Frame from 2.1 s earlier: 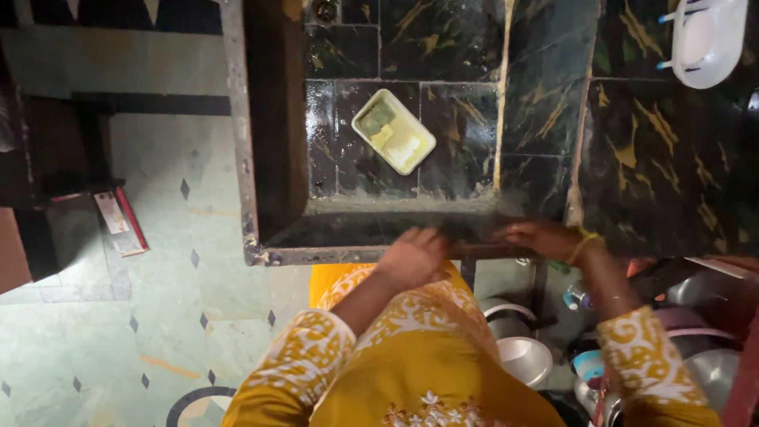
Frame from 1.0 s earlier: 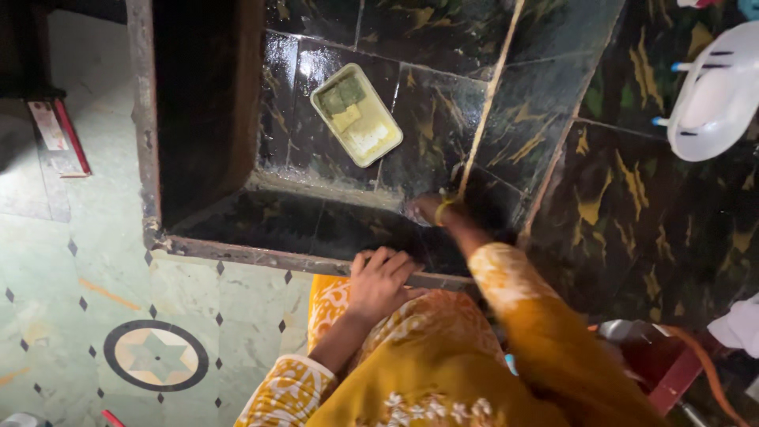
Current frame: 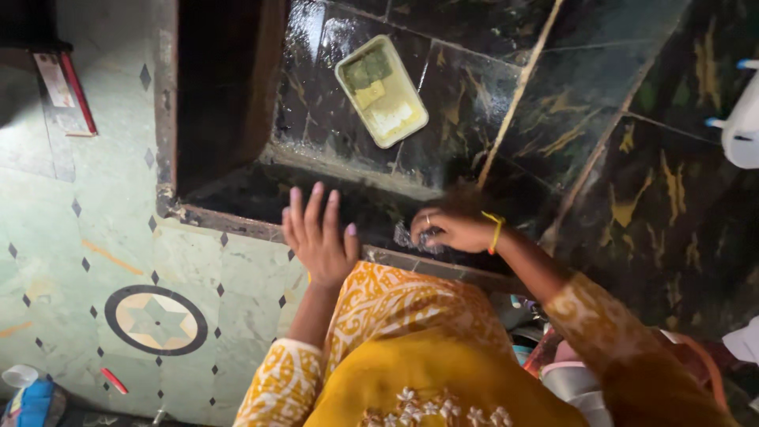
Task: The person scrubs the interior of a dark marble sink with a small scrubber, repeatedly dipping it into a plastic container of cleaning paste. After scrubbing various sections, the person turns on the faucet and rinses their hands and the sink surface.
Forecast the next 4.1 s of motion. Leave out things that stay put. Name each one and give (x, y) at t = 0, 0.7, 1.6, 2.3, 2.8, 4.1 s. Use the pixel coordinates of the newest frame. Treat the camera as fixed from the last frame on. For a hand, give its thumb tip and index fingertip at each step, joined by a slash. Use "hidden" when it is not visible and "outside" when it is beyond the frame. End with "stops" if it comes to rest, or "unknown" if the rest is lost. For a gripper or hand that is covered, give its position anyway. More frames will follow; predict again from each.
steel wool scrubber: (419, 238) (418, 218) (451, 240) (428, 216) hidden (376, 214)
left hand: (351, 226)/(337, 196) (339, 219)/(335, 185) (403, 242)/(357, 218) (394, 252)/(345, 211) (395, 253)/(341, 214) (387, 244)/(347, 206)
right hand: (426, 240)/(418, 237) (416, 222)/(410, 220) (459, 249)/(444, 239) (430, 224)/(415, 214) (407, 188)/(393, 184) (384, 218)/(371, 211)

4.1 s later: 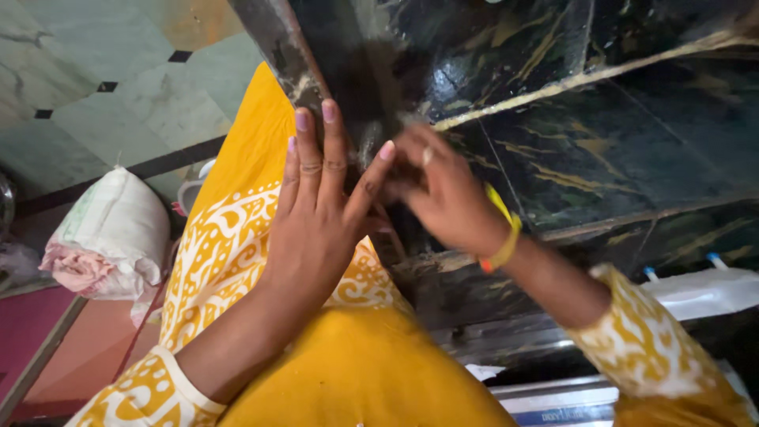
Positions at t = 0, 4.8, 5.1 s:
steel wool scrubber: (385, 154) (417, 247) (399, 189)
right hand: (390, 168)/(385, 146) (426, 261)/(424, 237) (415, 187)/(398, 162)

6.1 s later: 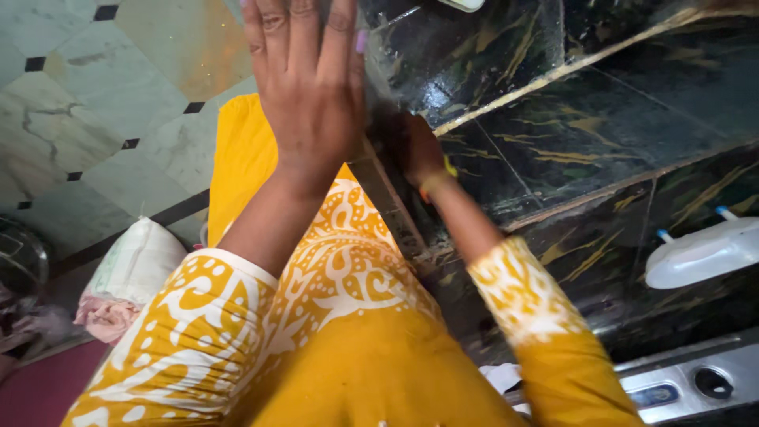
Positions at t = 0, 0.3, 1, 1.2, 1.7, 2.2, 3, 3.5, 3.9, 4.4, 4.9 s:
steel wool scrubber: (395, 174) (394, 181) (384, 144) (404, 159) (388, 144) (433, 166) (412, 148) (445, 165) (421, 109) (380, 144) (342, 147)
left hand: (352, 39)/outside (342, 39)/outside (350, 27)/outside (360, 34)/outside (400, 49)/outside (420, 161)/(433, 154) (405, 148)/(413, 150) (441, 171)/(444, 166) (421, 118)/(427, 117) (379, 152)/(385, 147) (345, 151)/(354, 146)
right hand: (389, 130)/(385, 119) (403, 187)/(392, 162) (390, 148)/(377, 120) (407, 158)/(388, 129) (395, 145)/(384, 120) (456, 185)/(456, 175) (504, 190)/(523, 186) (497, 155)/(491, 148) (527, 159)/(522, 154) (477, 203)/(518, 201) (452, 195)/(499, 190)

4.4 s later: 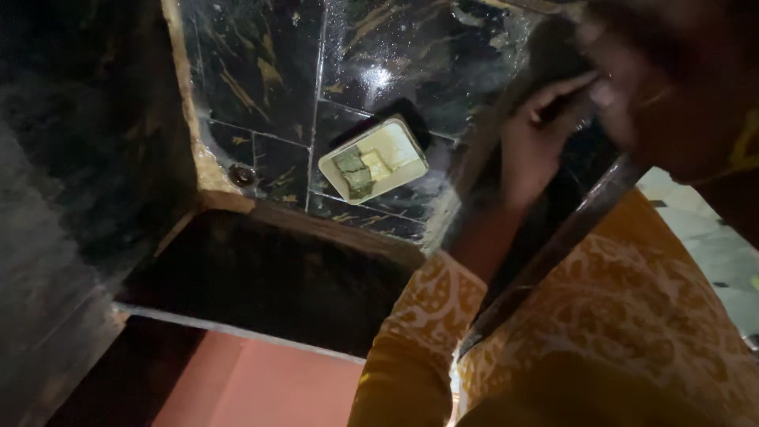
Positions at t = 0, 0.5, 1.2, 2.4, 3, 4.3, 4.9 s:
steel wool scrubber: (575, 110) (580, 157) (564, 195) (606, 186) (618, 181) (588, 192) (561, 203)
left hand: (585, 111)/(583, 94) (582, 156)/(581, 136) (572, 187)/(564, 164) (609, 177)/(607, 162) (611, 181)/(609, 166) (572, 211)/(574, 199) (548, 220)/(547, 208)
right hand: (586, 90)/(565, 47) (582, 118)/(559, 70) (552, 154)/(522, 127) (571, 163)/(556, 119) (572, 176)/(549, 139) (552, 163)/(531, 123) (552, 161)/(532, 118)

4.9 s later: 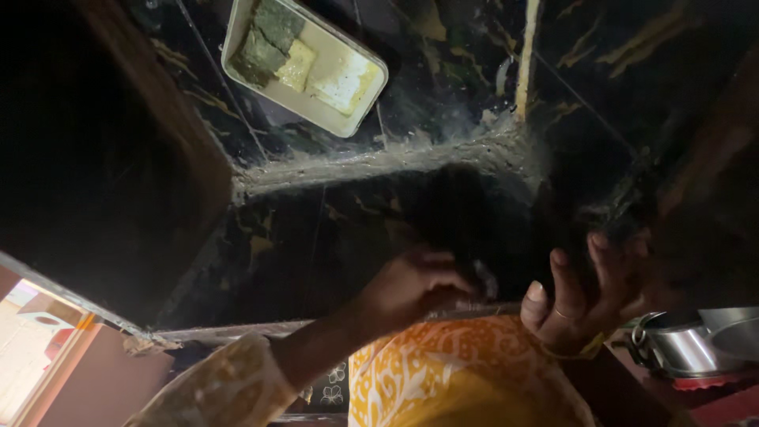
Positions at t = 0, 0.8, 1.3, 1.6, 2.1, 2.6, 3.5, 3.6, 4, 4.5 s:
steel wool scrubber: (477, 285) (440, 201) (446, 260) (448, 214) (440, 208) (453, 222) (484, 250) (471, 267) (443, 251) (420, 246)
left hand: (456, 289)/(463, 281) (438, 208)/(446, 203) (438, 271)/(445, 256) (451, 224)/(454, 209) (441, 222)/(448, 210) (451, 231)/(454, 218) (485, 253)/(492, 240) (483, 255)/(491, 244) (455, 246)/(466, 236) (437, 243)/(439, 230)
right hand: (542, 286)/(563, 249) (538, 285)/(570, 241) (535, 279)/(565, 233) (537, 272)/(573, 230) (538, 271)/(569, 228) (542, 280)/(578, 241) (572, 275)/(625, 252) (570, 277)/(623, 256) (569, 286)/(606, 251) (568, 262)/(604, 243)

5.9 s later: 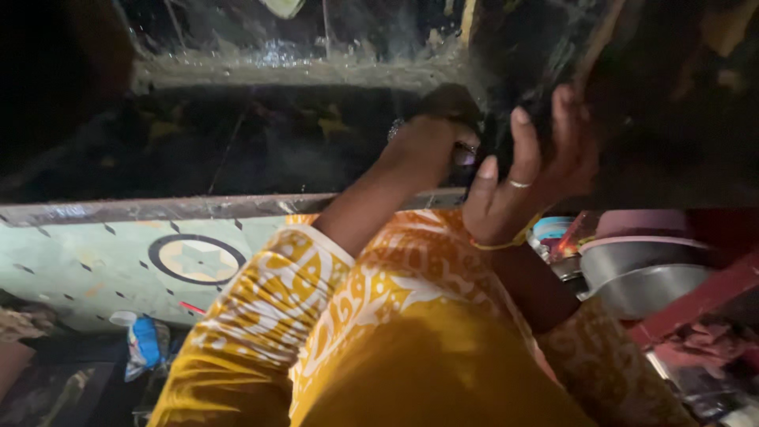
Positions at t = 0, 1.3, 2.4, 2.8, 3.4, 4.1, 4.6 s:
steel wool scrubber: (433, 139) (399, 195) (361, 170) (341, 112) (356, 105) (332, 139) (346, 174)
left hand: (457, 159)/(473, 148) (370, 198)/(388, 189) (336, 177)/(351, 171) (336, 127)/(340, 119) (356, 117)/(361, 115) (314, 150)/(325, 144) (319, 185)/(330, 174)
right hand: (494, 160)/(522, 110) (467, 165)/(481, 113) (471, 164)/(493, 112) (469, 166)/(487, 115) (416, 202)/(430, 152) (410, 195)/(416, 145) (406, 189)/(411, 137)

